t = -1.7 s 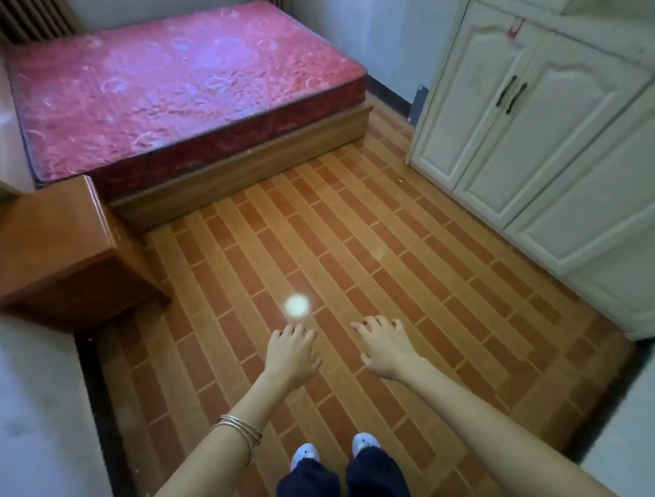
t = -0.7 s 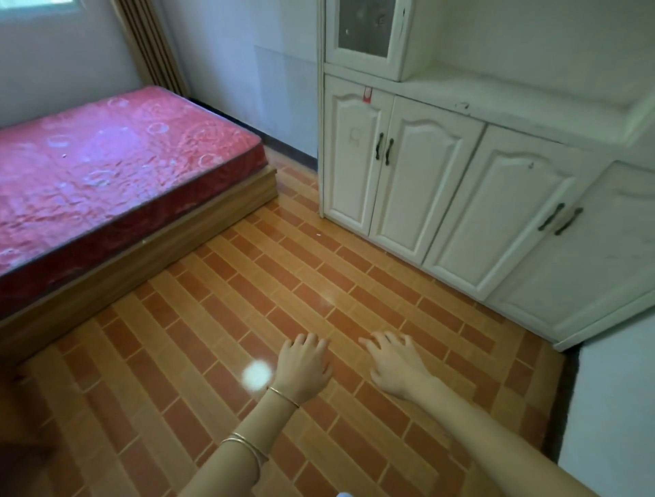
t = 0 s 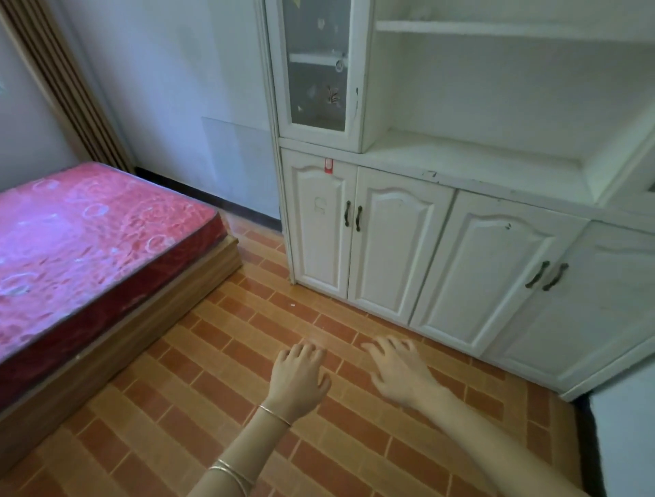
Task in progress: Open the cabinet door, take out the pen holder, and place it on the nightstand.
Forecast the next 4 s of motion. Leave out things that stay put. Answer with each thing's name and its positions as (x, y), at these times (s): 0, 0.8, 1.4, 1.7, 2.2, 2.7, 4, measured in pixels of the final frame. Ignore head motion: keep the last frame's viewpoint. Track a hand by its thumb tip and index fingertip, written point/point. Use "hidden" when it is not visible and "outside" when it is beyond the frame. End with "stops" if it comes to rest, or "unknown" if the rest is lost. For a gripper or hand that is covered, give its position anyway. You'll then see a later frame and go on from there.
white cabinet door with glass panel: (318, 51) (318, 51) (318, 51) (318, 51) (318, 51) (318, 51) outside
left hand: (330, 369)/(327, 343) (336, 240)/(334, 226) (345, 144)/(342, 131) (337, 94)/(338, 80) (352, 26)/(354, 9) outside outside
right hand: (369, 366)/(362, 338) (367, 237)/(360, 224) (373, 151)/(368, 137) (367, 101)/(363, 87) (372, 26)/(371, 14) outside (355, 19)/(353, 1)

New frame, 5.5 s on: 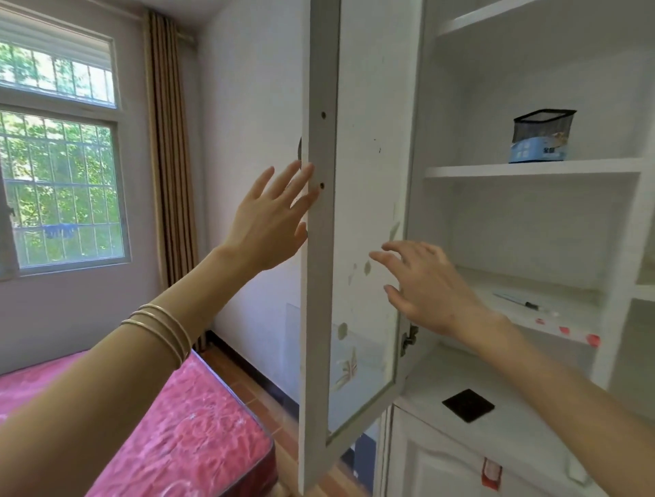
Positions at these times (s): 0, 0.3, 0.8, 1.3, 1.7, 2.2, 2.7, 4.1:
white cabinet door with glass panel: (360, 200) (368, 217) (368, 217) (368, 217) (368, 217) (368, 217) (368, 217) hidden
black mesh pen holder with blue label: (541, 136) (541, 136) (541, 136) (541, 136) (541, 136) (539, 137) (503, 186) hidden
left hand: (308, 220)/(318, 181) (369, 319)/(381, 288) (462, 380)/(469, 349) (505, 241)/(509, 217) (534, 143)/(517, 116) (546, 147)/(513, 140) (506, 204)/(486, 183) unknown
right hand: (389, 287)/(377, 256) (437, 334)/(426, 303) (534, 398)/(522, 368) (548, 253)/(539, 228) (576, 164)/(568, 141) (597, 157)/(586, 136) (553, 196)/(547, 178) unknown

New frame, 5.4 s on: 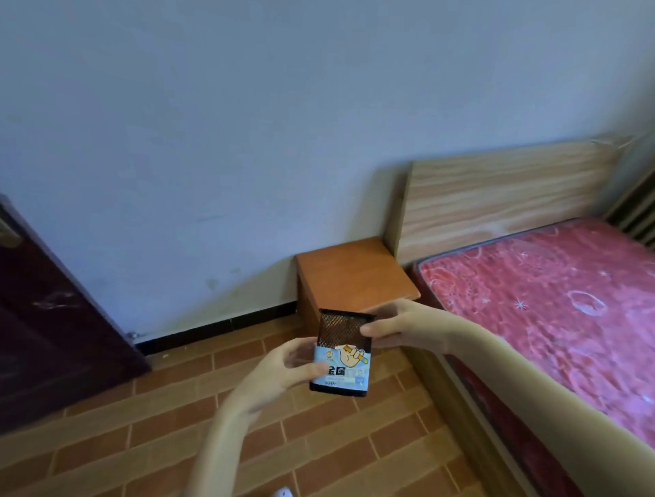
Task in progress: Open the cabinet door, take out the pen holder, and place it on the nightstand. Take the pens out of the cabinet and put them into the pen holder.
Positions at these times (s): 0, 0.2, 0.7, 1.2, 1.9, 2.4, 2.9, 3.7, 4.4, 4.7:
black mesh pen holder with blue label: (343, 353) (330, 305) (307, 224) (312, 233) (305, 247) (304, 243) (304, 244) (305, 242) (305, 242) hidden
left hand: (336, 373)/(328, 345) (323, 318)/(319, 299) (296, 241)/(293, 230) (313, 268)/(300, 258) (322, 284)/(305, 285) (321, 285)/(306, 285) (321, 285)/(306, 285) (320, 289)/(305, 280) (410, 249)/(416, 247) (489, 330)/(502, 333)
right hand: (359, 334)/(356, 327) (346, 294)/(345, 284) (318, 231)/(320, 214) (317, 240)/(318, 227) (310, 254)/(311, 240) (309, 251)/(311, 236) (307, 253)/(310, 243) (318, 247)/(320, 233) (428, 270)/(444, 256) (507, 373)/(541, 381)

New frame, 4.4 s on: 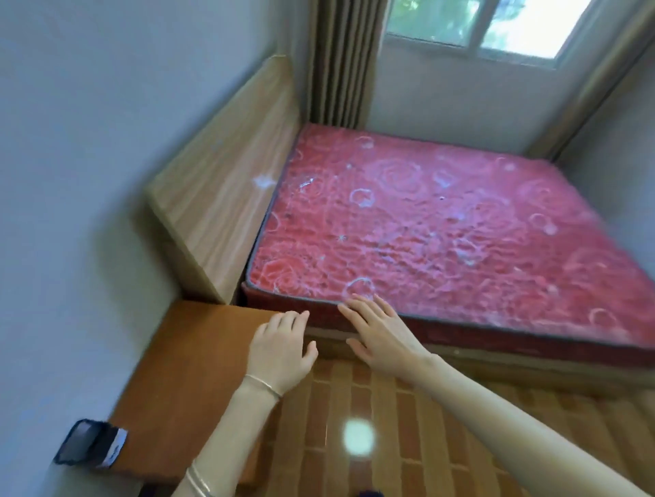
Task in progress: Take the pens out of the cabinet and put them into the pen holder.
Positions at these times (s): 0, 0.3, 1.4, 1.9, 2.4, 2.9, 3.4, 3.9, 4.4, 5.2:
left hand: (312, 348)/(304, 328) (528, 392)/(507, 364) unknown
right hand: (351, 345)/(344, 309) (580, 419)/(575, 381) unknown

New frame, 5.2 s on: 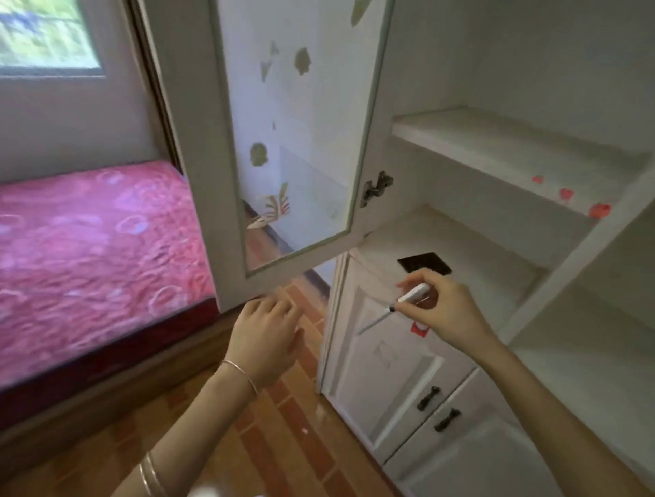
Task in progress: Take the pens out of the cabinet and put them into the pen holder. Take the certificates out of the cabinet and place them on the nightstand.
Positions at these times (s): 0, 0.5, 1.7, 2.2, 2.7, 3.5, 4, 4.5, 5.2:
white pen: (394, 307) (125, 431) hidden hidden hidden hidden hidden hidden hidden
left hand: (296, 335)/(293, 327) outside unknown
right hand: (393, 305)/(397, 292) (114, 424)/(113, 411) unknown

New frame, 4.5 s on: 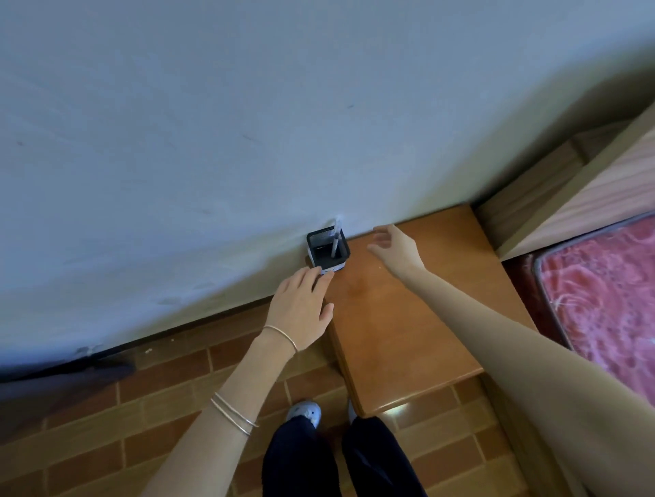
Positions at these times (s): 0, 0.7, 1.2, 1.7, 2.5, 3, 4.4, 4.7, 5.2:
left hand: (332, 297)/(331, 266) (556, 434)/(603, 384) unknown
right hand: (371, 244)/(375, 229) outside unknown

